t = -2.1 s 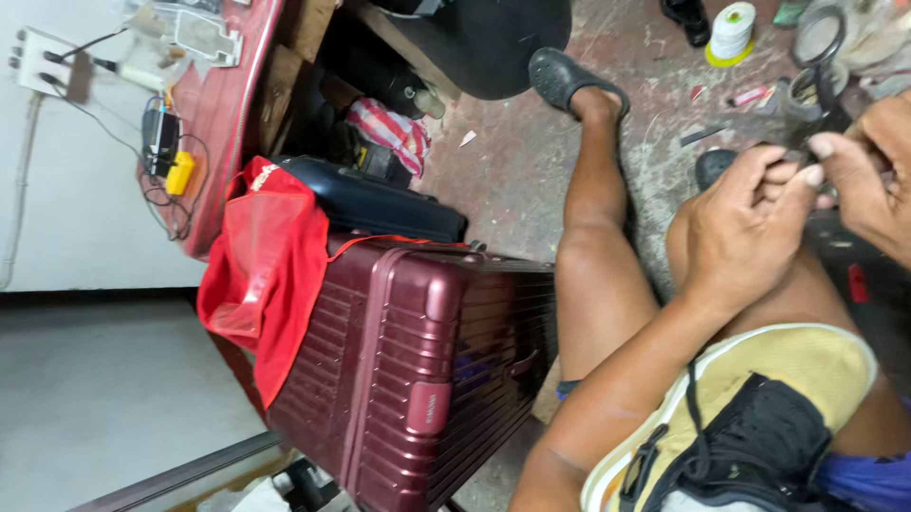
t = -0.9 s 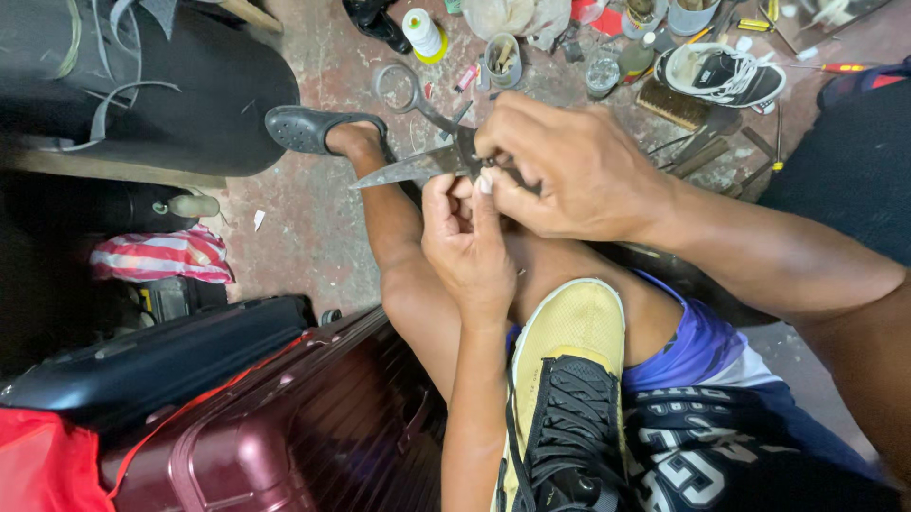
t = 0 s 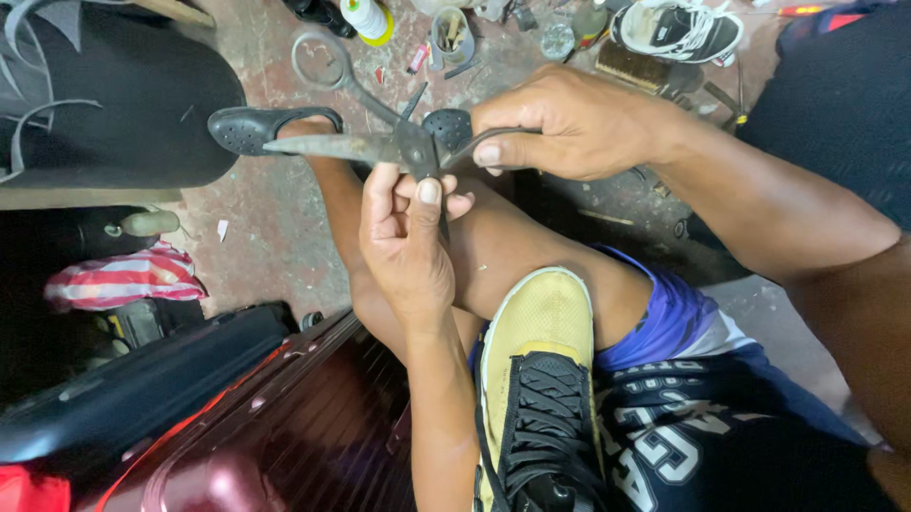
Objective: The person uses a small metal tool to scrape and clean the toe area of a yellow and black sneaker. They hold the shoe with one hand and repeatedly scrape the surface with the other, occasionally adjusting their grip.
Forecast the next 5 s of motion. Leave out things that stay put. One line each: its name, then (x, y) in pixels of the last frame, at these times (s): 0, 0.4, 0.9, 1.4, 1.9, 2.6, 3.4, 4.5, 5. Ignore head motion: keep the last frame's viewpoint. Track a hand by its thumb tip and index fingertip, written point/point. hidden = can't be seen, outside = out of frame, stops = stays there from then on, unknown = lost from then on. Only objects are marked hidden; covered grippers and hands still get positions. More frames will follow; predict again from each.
yellow and black sneaker: (541, 395) (541, 395) (541, 395) (541, 395) (541, 395) (541, 395) (541, 395) (541, 395) (530, 354)
scissor half with round loop: (410, 142) (392, 133) (376, 138) (373, 163) (385, 180) (427, 128) (458, 117) (506, 79) (525, 61)
scissor half with long oval loop: (399, 148) (416, 109) (476, 48) (491, 40) (477, 42) stops
left hand: (428, 186)/(412, 161) (402, 182)/(404, 175) (392, 185)/(396, 177) (384, 197)/(386, 193) (387, 205)/(389, 200) (442, 195)/(441, 198) (442, 237)/(406, 213) (488, 382)/(496, 361) (472, 380)/(484, 331)
right hand: (481, 163)/(495, 154) (479, 134)/(495, 141) (492, 80)/(493, 95) (491, 57)/(489, 71) (474, 64)/(469, 75) (467, 175)/(429, 170) (471, 83)/(479, 87) (505, 40)/(522, 51) (521, 24)/(529, 30)

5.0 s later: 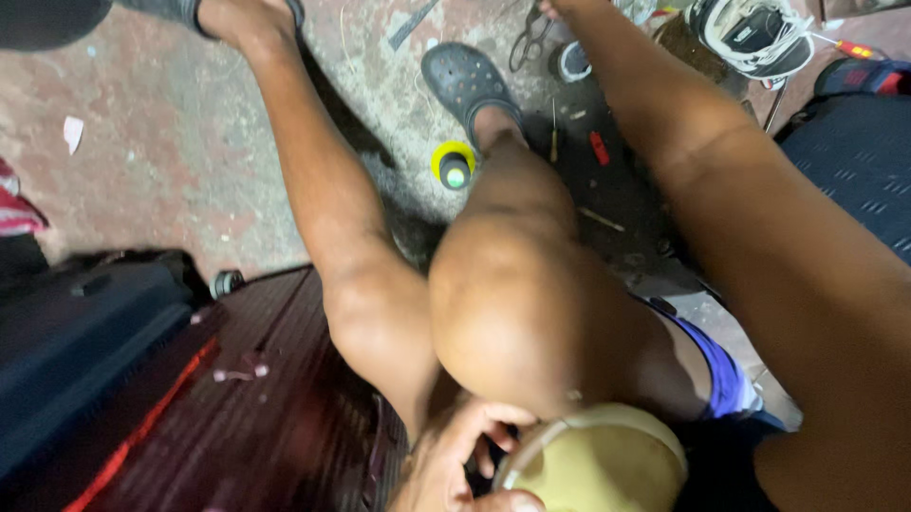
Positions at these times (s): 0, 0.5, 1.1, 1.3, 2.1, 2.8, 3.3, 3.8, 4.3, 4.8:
yellow and black sneaker: (595, 466) outside outside outside outside outside outside outside outside outside
scissor half with long oval loop: (541, 28) (619, 153) outside outside hidden outside outside outside outside outside
left hand: (530, 500)/(521, 413) outside/(497, 397) outside/(618, 464) outside/(625, 444) (554, 473)/(557, 412) (546, 479)/(542, 415) (536, 465)/(541, 402) (536, 477)/(528, 419) (539, 466)/(528, 411) (544, 468)/(526, 410)
right hand: (564, 0)/(569, 11) (665, 5)/(659, 33) (683, 458)/(631, 401) (667, 470)/(638, 420) (674, 466)/(643, 430) (702, 448)/(649, 423) (666, 479)/(611, 467) (625, 492)/(676, 472) (576, 481)/(625, 441) (557, 473)/(599, 422)

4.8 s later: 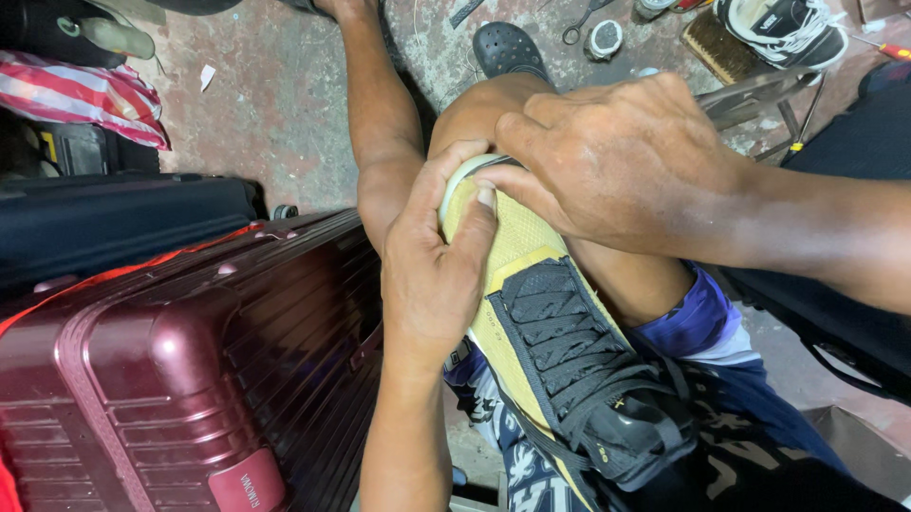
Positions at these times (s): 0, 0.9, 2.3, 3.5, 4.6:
scissor half with long oval loop: (498, 161) (525, 164) (533, 162) (519, 161) (569, 122)
left hand: (484, 198)/(476, 148) (483, 206)/(475, 144) (503, 211)/(480, 149) (484, 201)/(450, 132) (462, 196)/(455, 211)
right hand: (491, 188)/(533, 150) (500, 194)/(544, 152) (515, 196)/(570, 157) (540, 174)/(558, 172) (550, 161)/(586, 130)

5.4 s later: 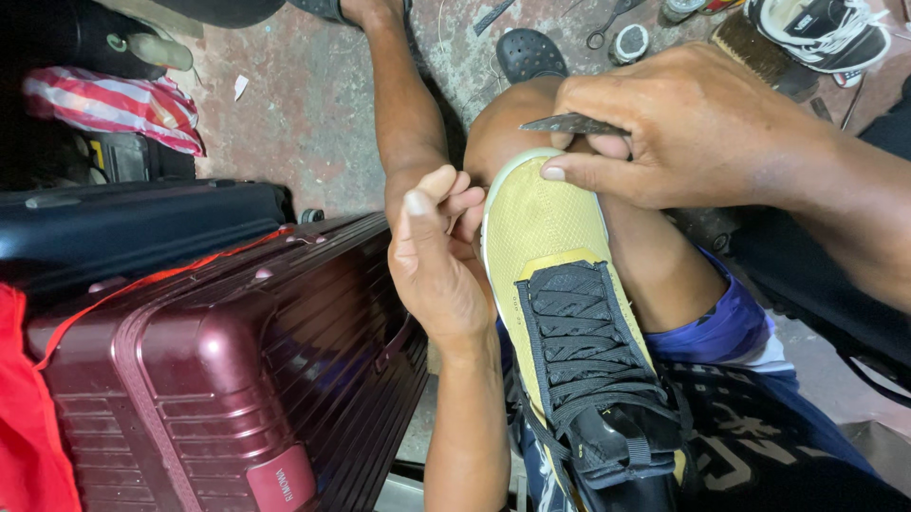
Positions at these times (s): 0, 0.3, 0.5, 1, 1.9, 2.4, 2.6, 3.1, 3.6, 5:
yellow and black sneaker: (572, 324) (571, 330) (573, 331) (577, 338) (571, 350) (578, 345) (573, 344) (535, 359) (546, 345) (599, 334)
scissor half with long oval loop: (581, 125) (573, 131) (564, 127) (554, 177) (591, 168) (582, 180) (588, 179) (583, 162) (577, 161) (885, 168)
left hand: (417, 198)/(444, 175) (490, 191)/(468, 162) (521, 204)/(501, 172) (544, 230)/(517, 173) (516, 238)/(510, 184) (521, 233)/(515, 176) (517, 233)/(511, 178) (517, 233)/(508, 198) (510, 202)/(503, 160) (531, 198)/(498, 126)
right hand: (552, 177)/(573, 134) (551, 185)/(570, 136) (568, 157)/(572, 121) (621, 192)/(577, 152) (625, 204)/(577, 170) (610, 210)/(582, 173) (626, 208)/(613, 168) (602, 182)/(601, 157) (629, 191)/(586, 141) (621, 202)/(606, 148)

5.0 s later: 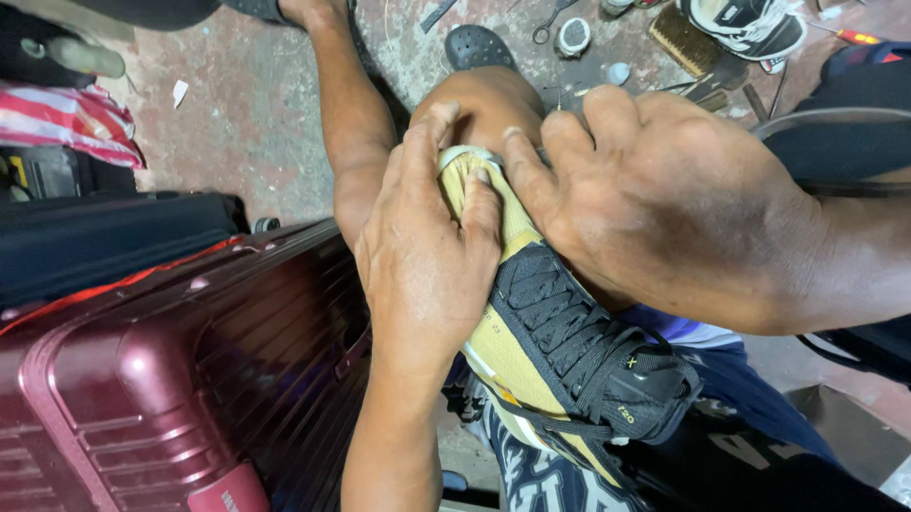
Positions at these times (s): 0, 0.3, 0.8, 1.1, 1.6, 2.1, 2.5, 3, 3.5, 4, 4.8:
yellow and black sneaker: (555, 316) (561, 314) (527, 328) (504, 338) (524, 324) (538, 327) (508, 341) (500, 340) (541, 315) (546, 311) (550, 309)
scissor half with long oval loop: (811, 128) (818, 129) (578, 145) (593, 132) (544, 168) (786, 134) (480, 184) (540, 143) (566, 137) (551, 161) (837, 133)
left hand: (480, 179)/(441, 104) (491, 175)/(448, 99) (470, 188)/(461, 130) (472, 210)/(445, 157) (476, 198)/(445, 130) (482, 201)/(444, 127) (471, 207)/(434, 136) (461, 213)/(438, 150) (485, 185)/(457, 109) (491, 187)/(455, 110) (498, 185)/(452, 105)
right hand: (569, 178)/(550, 122) (567, 172)/(557, 121) (625, 199)/(551, 115) (631, 158)/(564, 106) (568, 207)/(507, 142) (554, 210)/(519, 141) (579, 209)/(534, 140) (610, 166)/(559, 119) (578, 188)/(527, 133) (590, 203)/(520, 129) (589, 193)/(536, 120)

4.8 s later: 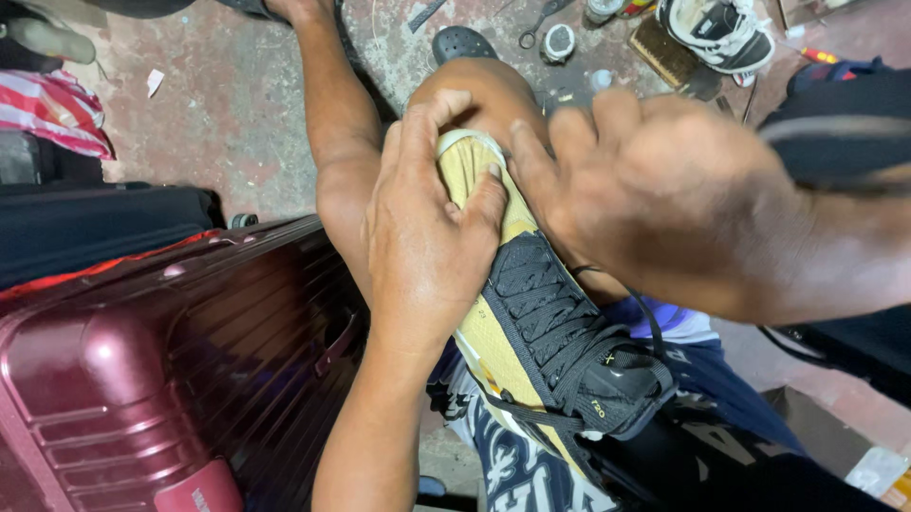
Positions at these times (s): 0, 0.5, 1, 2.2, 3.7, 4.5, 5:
yellow and black sneaker: (544, 302) (544, 302) (522, 327) (573, 287) (571, 288) stops
scissor half with long oval loop: (818, 131) (822, 133) (551, 141) (515, 154) (477, 157) (479, 161) (471, 155)
left hand: (494, 179)/(452, 95) (492, 178)/(449, 92) (478, 206)/(461, 141) (450, 175)/(411, 88) (451, 171)/(412, 88) (454, 179)/(419, 96) (459, 177)/(421, 96)
right hand: (583, 187)/(535, 113) (582, 193)/(524, 115) (587, 172)/(522, 119) (545, 189)/(483, 124) (561, 190)/(490, 124) stops

